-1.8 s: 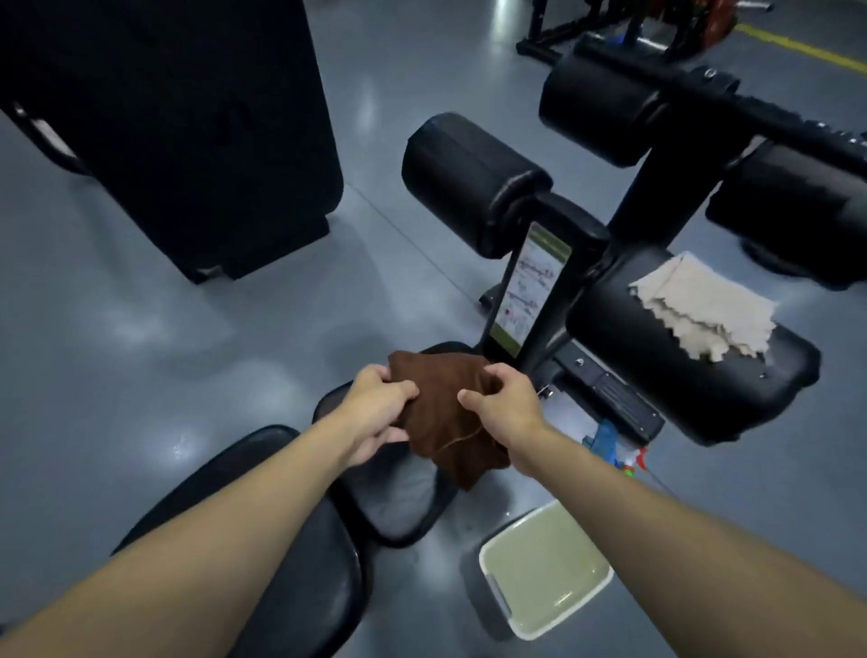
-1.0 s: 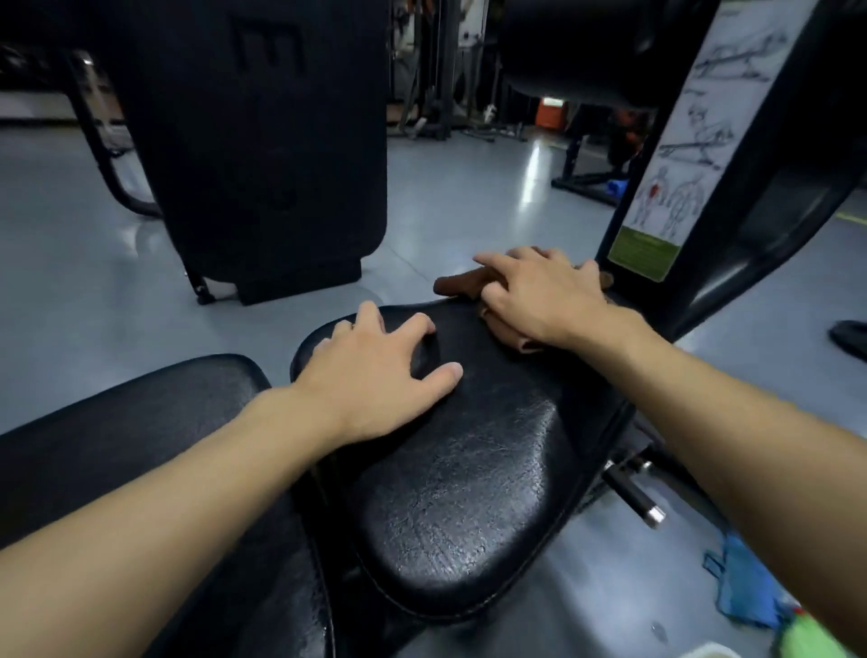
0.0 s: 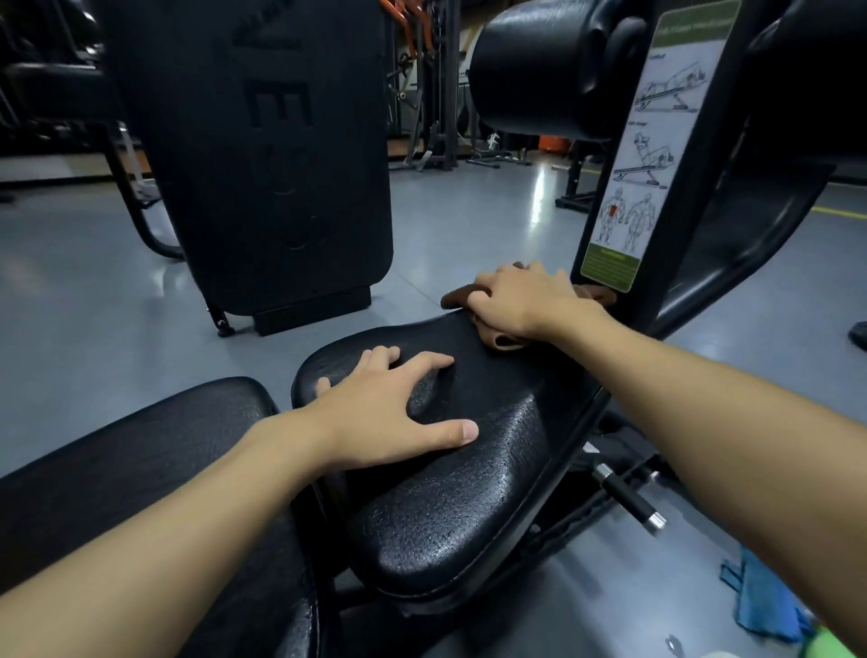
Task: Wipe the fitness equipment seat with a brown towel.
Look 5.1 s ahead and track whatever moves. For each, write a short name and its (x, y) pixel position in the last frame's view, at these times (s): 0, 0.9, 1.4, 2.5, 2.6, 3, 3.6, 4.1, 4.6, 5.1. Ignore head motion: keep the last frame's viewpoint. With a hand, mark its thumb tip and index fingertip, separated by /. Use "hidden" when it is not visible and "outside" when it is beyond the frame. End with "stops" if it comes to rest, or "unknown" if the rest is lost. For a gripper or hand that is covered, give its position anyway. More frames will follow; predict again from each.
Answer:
brown towel: (515, 309) (494, 322) (514, 412) (479, 431) (483, 455) (430, 369) (445, 460) (373, 378) (387, 457) (441, 463)
left hand: (478, 431)/(456, 360) (402, 459)/(408, 385) (393, 459)/(398, 390) (363, 461)/(354, 397) (353, 461)/(340, 397) (337, 486)/(323, 394) (338, 478)/(299, 404) (327, 482)/(282, 376) (264, 423)/(261, 371) (297, 454)/(303, 419)
right hand: (475, 292)/(475, 293) (444, 309)/(444, 305) (495, 420)/(472, 372) (446, 438)/(421, 394) (456, 475)/(435, 400) (376, 365)/(367, 343) (396, 484)/(375, 426) (318, 378)/(314, 357) (323, 479)/(306, 435) (421, 471)/(399, 428)

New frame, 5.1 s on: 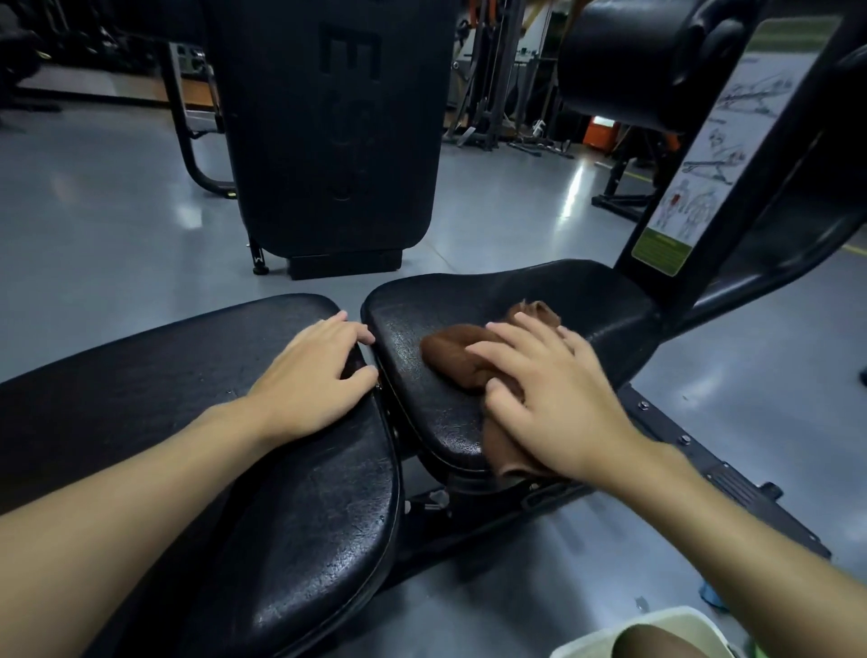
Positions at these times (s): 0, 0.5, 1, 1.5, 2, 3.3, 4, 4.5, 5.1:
brown towel: (504, 380) (591, 311) (523, 318) (491, 301) (489, 281) (534, 413) (598, 367) (627, 342) (625, 317)
left hand: (373, 361)/(378, 335) (374, 362)/(377, 335) (384, 358)/(382, 327) (404, 372)/(379, 324) (402, 377)/(366, 310) (454, 339)/(474, 319) (508, 351)/(513, 309) (514, 355)/(509, 307) (467, 372)/(464, 280)
right hand: (492, 380)/(467, 350) (569, 310)/(558, 286) (491, 316)/(473, 291) (439, 299)/(441, 284) (445, 265)/(444, 266) (527, 416)/(521, 372) (602, 358)/(589, 321) (614, 325)/(658, 302) (604, 303)/(649, 288)

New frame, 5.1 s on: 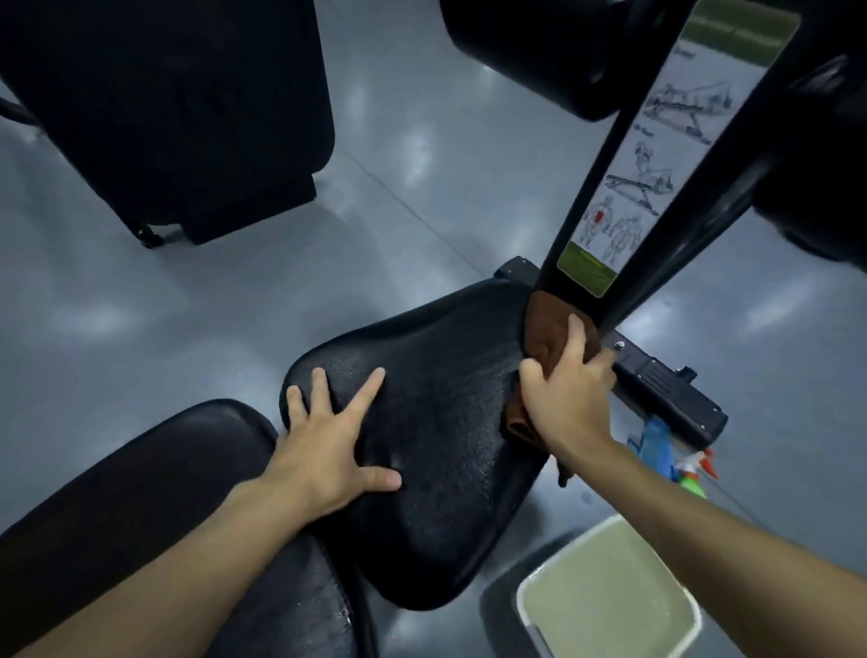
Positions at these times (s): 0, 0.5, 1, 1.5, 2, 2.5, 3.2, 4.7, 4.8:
brown towel: (550, 364) (527, 327) (510, 315) (464, 317) (434, 326) (390, 342) (325, 382) (448, 525) (444, 528)
left hand: (401, 477)/(379, 361) (399, 476)/(380, 354) (400, 474)/(379, 346) (367, 456)/(289, 362) (358, 461)/(276, 375) (304, 502)/(238, 417) (285, 533)/(217, 441) (310, 577)/(247, 494) (308, 578)/(244, 495)
right hand: (528, 357)/(573, 317) (491, 303)/(521, 271) (469, 298)/(486, 273) (393, 312)/(414, 307) (371, 323)/(391, 317) (328, 341)/(341, 332) (254, 425)/(287, 411) (467, 616)/(427, 615) (455, 620)/(413, 618)

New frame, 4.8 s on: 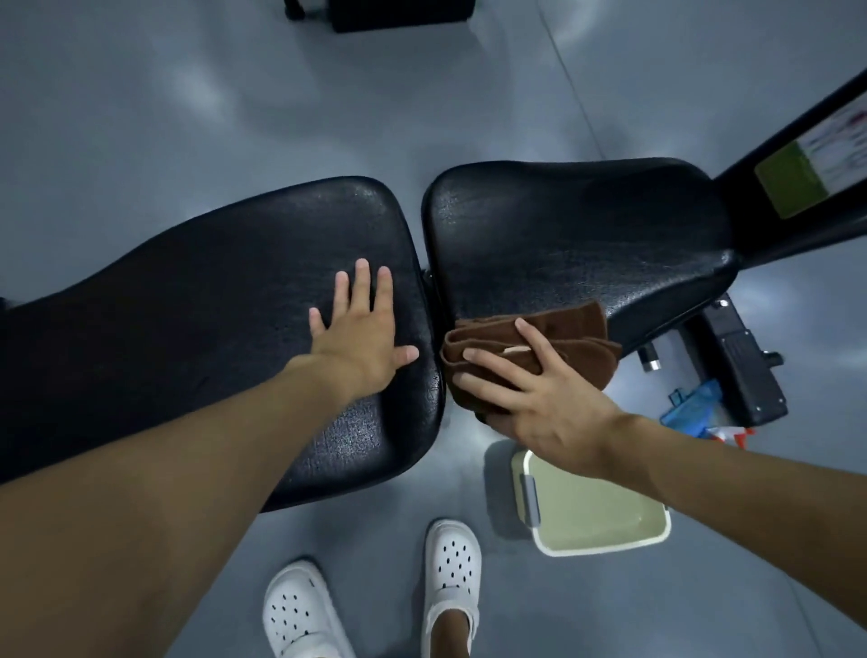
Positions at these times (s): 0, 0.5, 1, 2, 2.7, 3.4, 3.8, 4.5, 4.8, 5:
brown towel: (531, 358) (428, 332) (388, 315) (380, 445) (328, 229) (311, 455) (287, 378) (249, 297) (261, 452) (256, 442)
left hand: (412, 346)/(381, 265) (328, 367)/(326, 280) (293, 417)/(272, 302) (273, 416)/(258, 307) (237, 436)/(226, 322) (218, 445)/(203, 334) (195, 453)/(164, 343) (194, 452)/(154, 344) (153, 464)/(127, 358) (144, 472)/(113, 360)
right hand: (515, 422)/(479, 408) (427, 396)/(396, 375) (339, 361)/(328, 321) (354, 505)/(342, 440) (274, 222)/(281, 183) (261, 513)/(257, 443) (238, 401)/(232, 356) (202, 327)/(197, 284) (212, 514)/(211, 453) (213, 501)/(211, 447)

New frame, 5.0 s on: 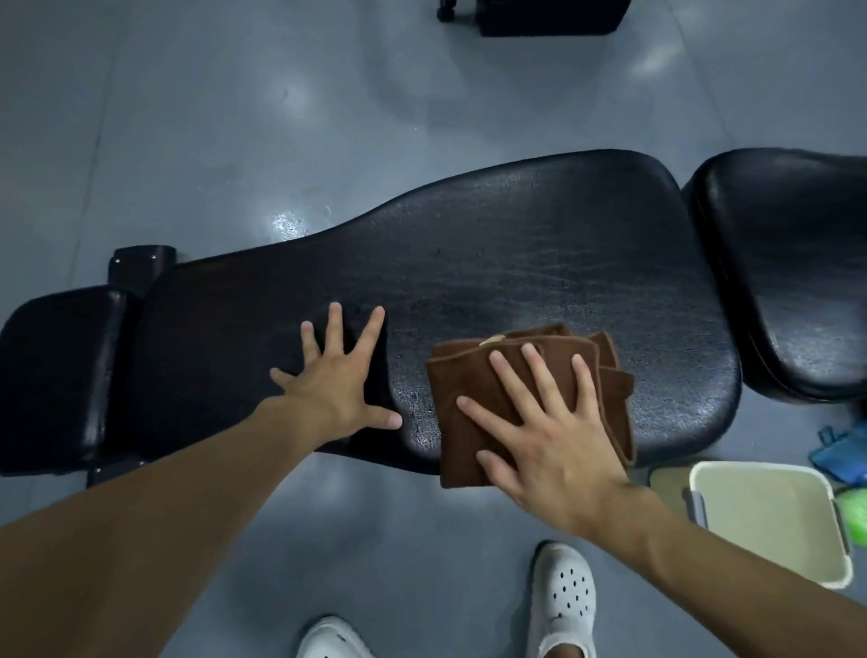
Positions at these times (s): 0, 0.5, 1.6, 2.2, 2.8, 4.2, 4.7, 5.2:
brown towel: (528, 404) (474, 223) (476, 423) (419, 222) (374, 438) (313, 431) (328, 272) (314, 327)
left hand: (399, 421)/(381, 305) (397, 422)/(380, 306) (379, 391)/(369, 313) (337, 352)/(347, 292) (304, 391)/(317, 338) (243, 413)/(263, 348) (225, 417)/(252, 343) (227, 405)/(243, 345)
right hand: (485, 459)/(470, 404) (424, 238)/(419, 203) (421, 452)/(426, 399) (373, 230)/(380, 195) (353, 458)/(357, 387) (289, 459)/(297, 384) (285, 284)/(292, 245) (280, 338)/(276, 305)

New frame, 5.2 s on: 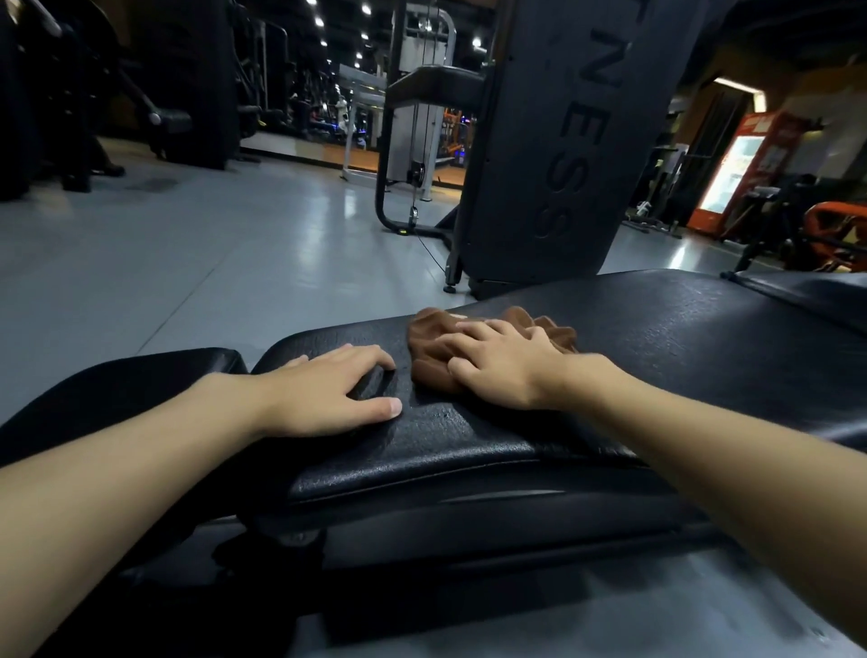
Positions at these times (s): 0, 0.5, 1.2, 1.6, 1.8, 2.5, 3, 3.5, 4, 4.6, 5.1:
brown towel: (481, 350) (480, 405) (430, 354) (420, 431) (404, 379) (370, 407) (354, 346) (313, 385) (308, 370) (466, 312) (640, 277)
left hand: (404, 404)/(400, 370) (346, 420)/(358, 372) (326, 420)/(337, 377) (287, 439)/(314, 387) (279, 441)/(308, 387) (252, 442)/(280, 397) (229, 424)/(259, 405) (185, 407)/(205, 404) (176, 389)/(215, 374) (430, 382)/(429, 354) (667, 364)/(644, 332)
right hand: (449, 355)/(433, 340) (439, 426)/(421, 379) (392, 361)/(375, 347) (370, 471)/(358, 399) (359, 389)/(351, 365) (322, 426)/(302, 401) (304, 351)/(299, 343) (268, 404)/(247, 390) (259, 386)/(245, 370) (443, 313)/(425, 306) (620, 273)/(603, 269)

